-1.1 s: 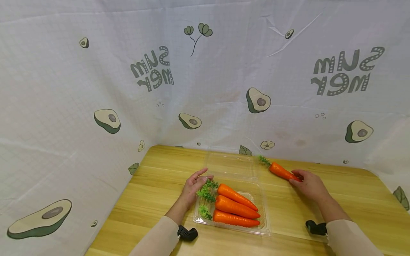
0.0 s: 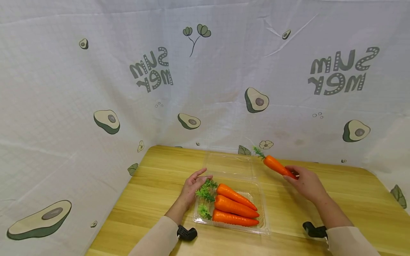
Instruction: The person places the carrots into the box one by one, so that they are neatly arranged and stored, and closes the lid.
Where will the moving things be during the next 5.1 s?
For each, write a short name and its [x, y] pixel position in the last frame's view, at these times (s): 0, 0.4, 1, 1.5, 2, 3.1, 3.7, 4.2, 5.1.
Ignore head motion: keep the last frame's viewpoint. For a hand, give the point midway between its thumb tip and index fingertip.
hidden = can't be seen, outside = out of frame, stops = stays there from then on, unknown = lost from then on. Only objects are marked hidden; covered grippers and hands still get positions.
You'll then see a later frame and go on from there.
orange carrot with green top: [275, 166] [266, 165] [256, 167] [246, 171] [236, 180] [236, 201] [235, 201] [241, 199] [241, 199]
right hand: [293, 175] [285, 175] [275, 178] [266, 184] [255, 193] [250, 204] [251, 202] [269, 182] [272, 180]

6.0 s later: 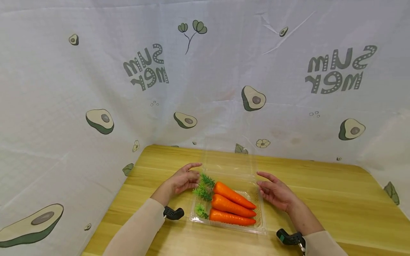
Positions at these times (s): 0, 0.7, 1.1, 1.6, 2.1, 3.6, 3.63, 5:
clear plastic box with hinged lid: [228, 198] [231, 189] [231, 185] [231, 183] [231, 184] [231, 185] [231, 184] [230, 180]
left hand: [208, 171] [211, 165] [212, 161] [212, 160] [212, 162] [207, 166] [206, 167] [204, 185]
right hand: [267, 179] [267, 170] [266, 167] [267, 166] [267, 167] [273, 175] [273, 176] [269, 196]

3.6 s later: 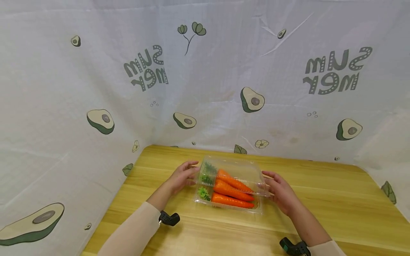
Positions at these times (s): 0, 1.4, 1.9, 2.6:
left hand: [206, 167] [204, 184] stops
right hand: [271, 176] [267, 196] [268, 192] [270, 192]

